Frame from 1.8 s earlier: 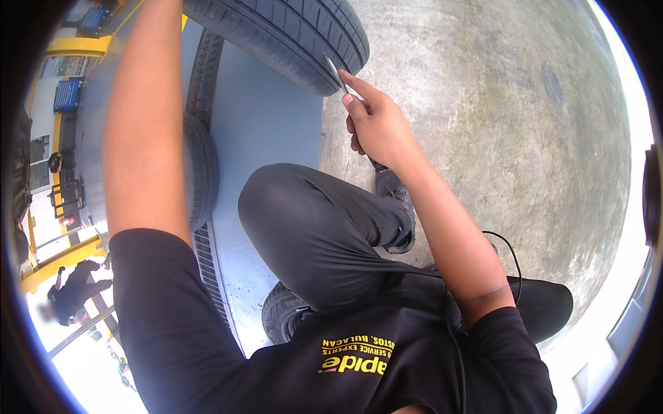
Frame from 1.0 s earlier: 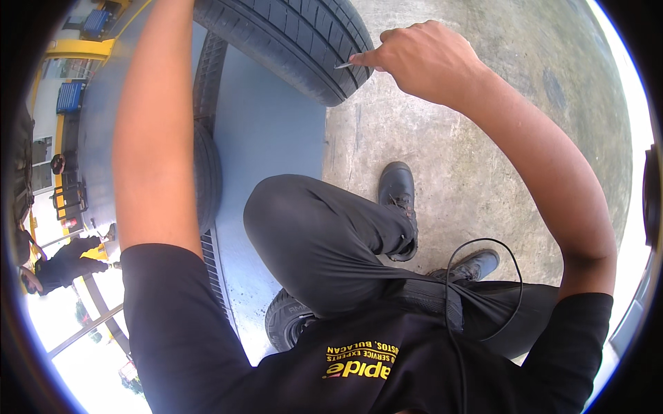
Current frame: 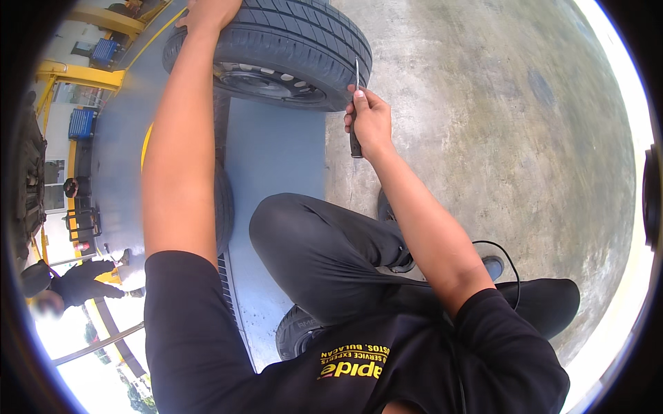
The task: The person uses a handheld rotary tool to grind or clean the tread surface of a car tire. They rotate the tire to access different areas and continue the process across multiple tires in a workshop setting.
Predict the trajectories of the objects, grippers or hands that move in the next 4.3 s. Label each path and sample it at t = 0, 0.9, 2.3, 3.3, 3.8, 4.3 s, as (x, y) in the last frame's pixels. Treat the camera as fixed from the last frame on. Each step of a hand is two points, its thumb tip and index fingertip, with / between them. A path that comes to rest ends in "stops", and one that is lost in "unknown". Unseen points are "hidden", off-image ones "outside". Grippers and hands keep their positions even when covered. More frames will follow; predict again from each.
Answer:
black car tire on steel rim: (278, 52) (278, 62) (270, 66) (264, 76) (265, 66) (270, 60)
black-handled screwdriver: (356, 112) (361, 112) (375, 107) (422, 42) (374, 139) (390, 142)
left hand: outside outside outside (240, 8)/(230, 7) (273, 2)/outside outside
right hand: (360, 87)/(350, 84) (339, 93)/(344, 102) (370, 109)/(374, 112) outside/(399, 11) (348, 112)/(353, 116) (375, 122)/(376, 127)

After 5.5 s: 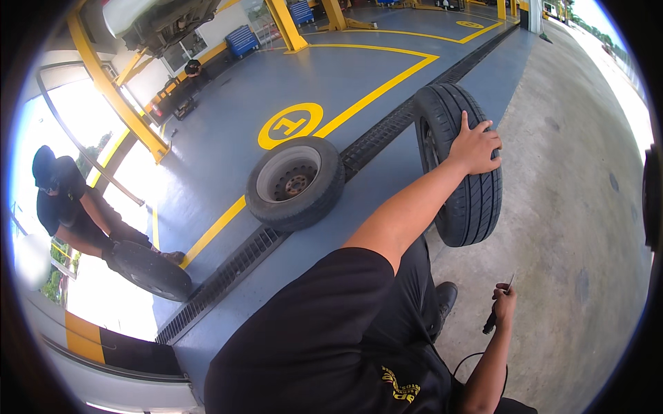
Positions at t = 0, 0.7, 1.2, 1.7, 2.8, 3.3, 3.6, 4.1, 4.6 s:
black car tire on steel rim: (461, 166) (473, 184) (473, 184) (470, 181) (464, 180) (468, 178) (473, 193) (500, 237) (498, 243)
black-handled screwdriver: (497, 307) (519, 345) (535, 350) (547, 365) (514, 233) (509, 240) (497, 256) (510, 273) (524, 292)
left hand: (498, 160)/(497, 149) (496, 162)/(499, 149) (502, 158)/(505, 145) (494, 158)/(497, 145) (451, 151)/(460, 162) (475, 170)/(466, 162) (480, 170)/(471, 167) (501, 178)/(494, 182) (514, 200)/(507, 165)
right hand: (496, 291)/(497, 287) (527, 327)/(526, 326) (547, 331)/(547, 327) (560, 348)/(561, 342) (520, 205)/(511, 209) (518, 207)/(506, 222) (521, 223)/(504, 225) (549, 229)/(539, 228) (532, 265)/(526, 267)

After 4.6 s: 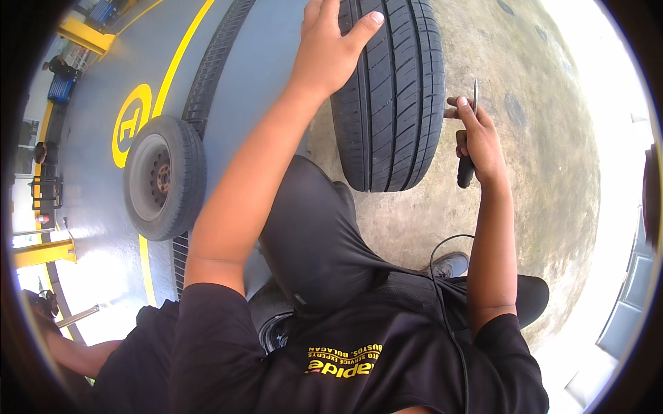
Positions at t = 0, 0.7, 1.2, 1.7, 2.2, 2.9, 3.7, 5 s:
black car tire on steel rim: (385, 88) (400, 70) (405, 69) (400, 79) (402, 87) (407, 88) (408, 101) hidden
black-handled screwdriver: (470, 137) (468, 180) (434, 186) (431, 161) (432, 170) (421, 184) (433, 187) (407, 202)
left hand: (373, 14)/outside (392, 0)/outside (411, 8)/outside outside outside (448, 12)/outside (456, 20)/outside unknown
right hand: (460, 96)/(451, 103) (471, 152)/(457, 153) (433, 158)/(427, 174) (432, 131)/(414, 133) (436, 119)/(412, 120) (433, 148)/(409, 141) (438, 142)/(416, 139) (404, 166)/(394, 163)

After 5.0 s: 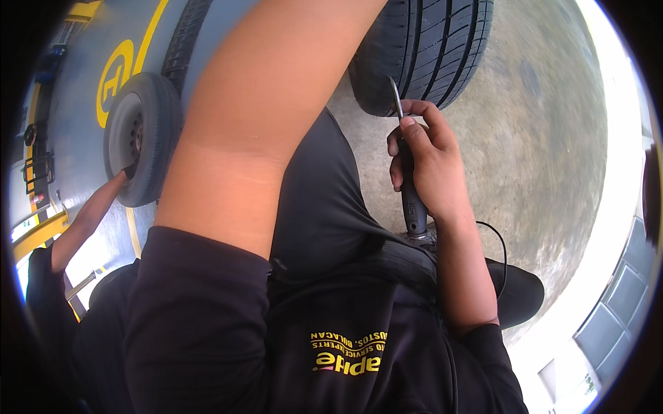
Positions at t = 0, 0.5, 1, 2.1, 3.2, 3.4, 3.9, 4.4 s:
black car tire on steel rim: hidden (425, 46) (423, 49) (420, 21) (426, 25) (423, 23) (415, 22) (411, 24)
black-handled screwdriver: (408, 164) (428, 145) (430, 182) (405, 159) (407, 175) (402, 168) (393, 158) (409, 150)
right hand: (408, 117)/(396, 113) (393, 131)/(376, 132) (424, 141)/(411, 122) (417, 96)/(400, 88) (420, 111)/(406, 114) (411, 107)/(402, 110) (396, 95)/(392, 105) (427, 84)/(405, 91)

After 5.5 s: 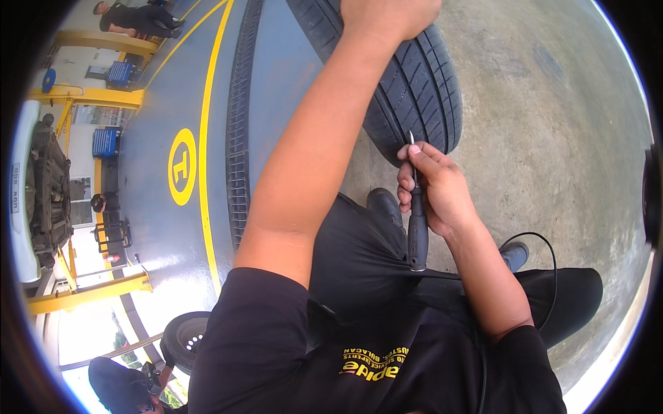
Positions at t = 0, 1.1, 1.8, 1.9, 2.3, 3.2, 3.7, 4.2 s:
black car tire on steel rim: (388, 70) (375, 52) (387, 78) (390, 84) (392, 85) (398, 86) (399, 91) (393, 57)
black-handled screwdriver: (416, 205) (434, 202) (447, 197) (445, 198) (457, 202) (470, 196) hidden (485, 97)
left hand: outside (426, 20)/(414, 20) (427, 17)/(410, 11) (429, 16)/(413, 10) (432, 14)/(417, 10) (437, 24)/(425, 18) (440, 18)/(425, 10) outside
right hand: (413, 145)/(401, 157) (434, 137)/(426, 150) (445, 149)/(434, 180) (436, 166)/(429, 184) (438, 174)/(430, 180) (458, 182)/(432, 152) unknown

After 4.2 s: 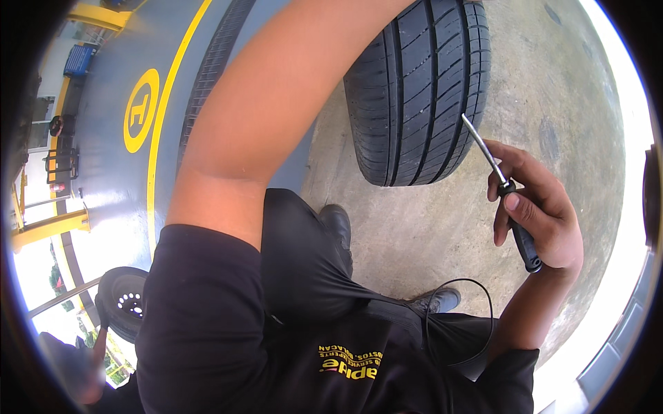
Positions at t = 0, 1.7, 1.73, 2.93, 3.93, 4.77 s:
black car tire on steel rim: (416, 83) (380, 63) (379, 63) (379, 78) (377, 94) (369, 125)
black-handled screwdriver: (506, 195) (500, 147) (499, 147) (507, 96) (495, 85) (491, 92)
left hand: outside outside outside outside (405, 82)/(378, 47) (359, 168)/(329, 123)
right hand: (504, 194)/(487, 148) (472, 112)/(485, 74) (471, 112)/(484, 74) (451, 41)/(475, 13) (436, 34)/(454, 2) (420, 39)/outside

